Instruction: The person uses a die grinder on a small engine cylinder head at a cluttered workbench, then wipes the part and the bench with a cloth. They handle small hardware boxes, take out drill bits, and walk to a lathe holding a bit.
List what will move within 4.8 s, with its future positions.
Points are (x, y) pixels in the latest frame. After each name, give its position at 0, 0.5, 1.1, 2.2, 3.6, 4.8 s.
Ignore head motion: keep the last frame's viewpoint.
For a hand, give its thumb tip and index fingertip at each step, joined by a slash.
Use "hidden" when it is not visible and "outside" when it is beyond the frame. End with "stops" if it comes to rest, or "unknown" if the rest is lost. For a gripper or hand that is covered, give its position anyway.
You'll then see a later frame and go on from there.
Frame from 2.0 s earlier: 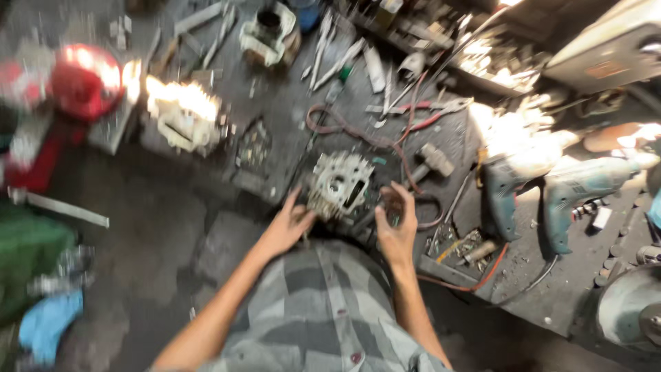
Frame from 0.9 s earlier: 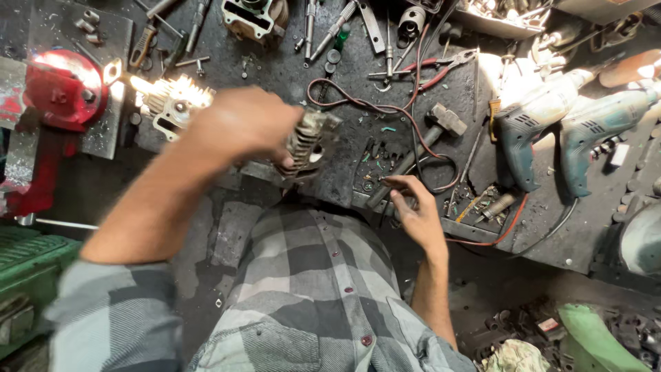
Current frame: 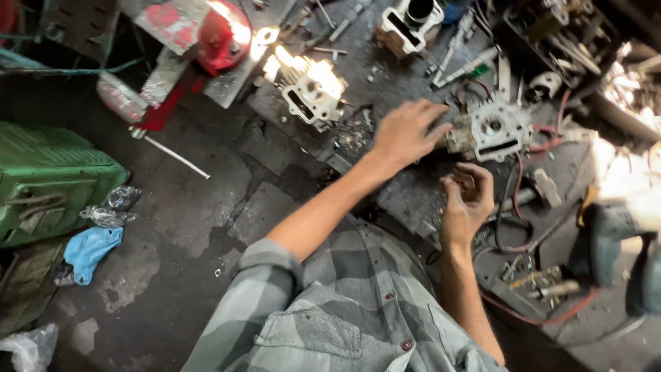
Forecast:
cream cylinder head with intake pipe: (311, 91) (311, 91) (336, 141) (337, 127) (310, 93) (310, 93)
left hand: (446, 127)/(441, 107) (299, 136)/(281, 68) (296, 141)/(335, 185) (329, 151)/(300, 114) (313, 118)/(305, 109) (361, 200)/(361, 191)
right hand: (448, 177)/(460, 167) (424, 181)/(432, 168) (421, 177)/(427, 162) (410, 173)/(418, 155) (365, 174)/(369, 154) (369, 226)/(382, 210)

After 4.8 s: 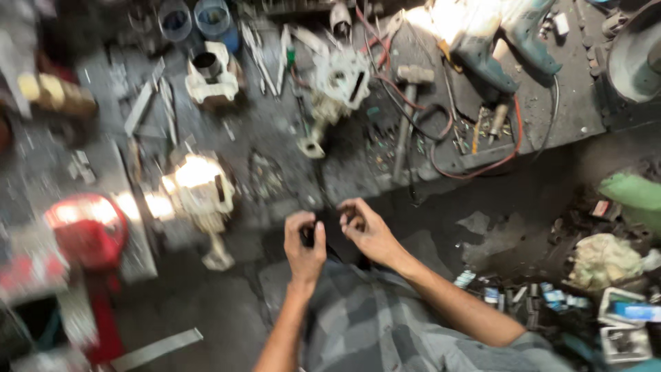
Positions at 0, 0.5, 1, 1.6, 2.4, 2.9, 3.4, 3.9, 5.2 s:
left hand: (318, 222)/(310, 217) (422, 296)/(418, 289) (447, 319)/(444, 315) (440, 343)/(435, 340) outside outside outside outside (224, 337)/(245, 321)
right hand: (345, 231)/(339, 210) (442, 275)/(440, 256) (450, 297)/(446, 275) (442, 320)/(435, 298) outside/(389, 354) outside outside (329, 298)/(327, 283) outside

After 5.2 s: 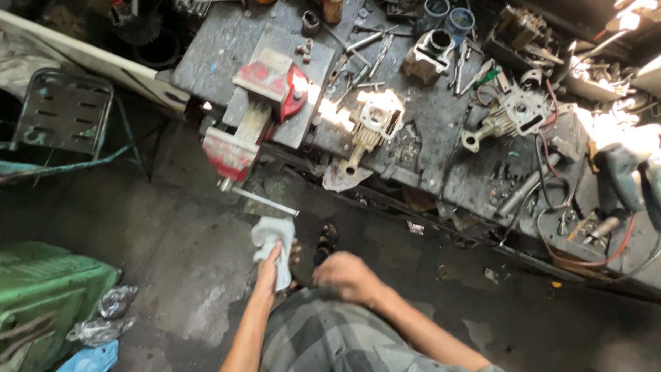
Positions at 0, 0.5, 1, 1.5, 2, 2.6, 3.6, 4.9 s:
pale blue cloth: (273, 246) (357, 237) (326, 278) (328, 275) (387, 193) hidden hidden hidden
left hand: (279, 239)/(297, 241) (264, 276)/(327, 267) (304, 312)/(308, 290) (313, 253)/(329, 251) (349, 214)/(357, 218) (326, 174)/(331, 173) (313, 174)/(310, 167) (386, 134)/(376, 97)
right hand: (330, 288)/(318, 280) (375, 214)/(356, 219) (352, 261)/(337, 256) (321, 282)/(317, 264) (406, 182)/(394, 182) (374, 221)/(359, 217) (353, 76)/(344, 48) (411, 123)/(441, 86)

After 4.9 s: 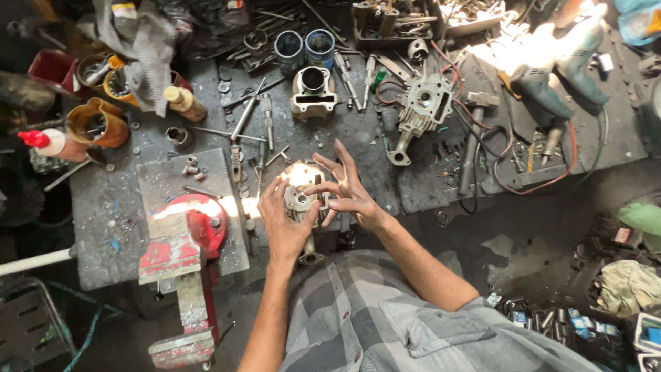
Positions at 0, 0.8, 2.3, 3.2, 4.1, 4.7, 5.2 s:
grey ribbed rag: (148, 46) (148, 46) outside (247, 227) (282, 180) (275, 195) (284, 168)
left hand: (318, 206)/(286, 180) (320, 221)/(280, 192) (261, 279)/(250, 263) (249, 242)/(232, 219) (258, 242)/(244, 224) (289, 224)/(275, 212) (244, 257)/(243, 242)
right hand: (334, 204)/(338, 140) (340, 192)/(339, 143) outside (313, 249)/(283, 205) (287, 171)/(266, 181) (278, 192)/(260, 193) (286, 173)/(266, 187)

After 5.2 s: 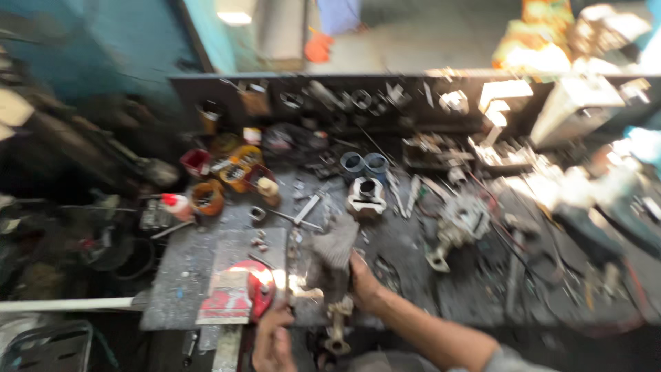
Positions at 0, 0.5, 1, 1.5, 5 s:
grey ribbed rag: (334, 256) (312, 298) (399, 217) (321, 172) (321, 172)
left hand: (283, 330)/(285, 315) (325, 325)/(325, 309) (333, 312)/(333, 286) (310, 322)/(312, 305) (309, 329)/(308, 317)
right hand: (335, 259)/(316, 269) (334, 290)/(323, 282) (401, 219)/(400, 201) (410, 132)/(433, 122) unknown

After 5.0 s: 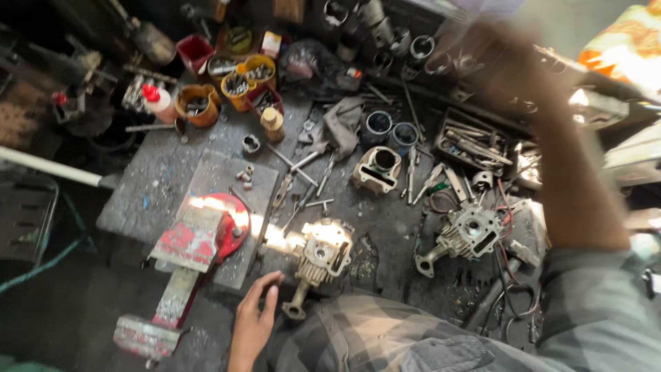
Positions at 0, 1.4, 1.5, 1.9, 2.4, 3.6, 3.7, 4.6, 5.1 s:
grey ribbed rag: (343, 124) (297, 247) (298, 244) (302, 229) (266, 242) (274, 250) (274, 248) (278, 248) (282, 244)
left hand: (273, 287)/(276, 275) (286, 262)/(269, 241) (294, 269)/(290, 243) (282, 228)/(287, 225) (253, 226)/(252, 215) (265, 232)/(268, 222) (265, 232)/(268, 223) (270, 233)/(272, 222) (276, 228)/(276, 219)

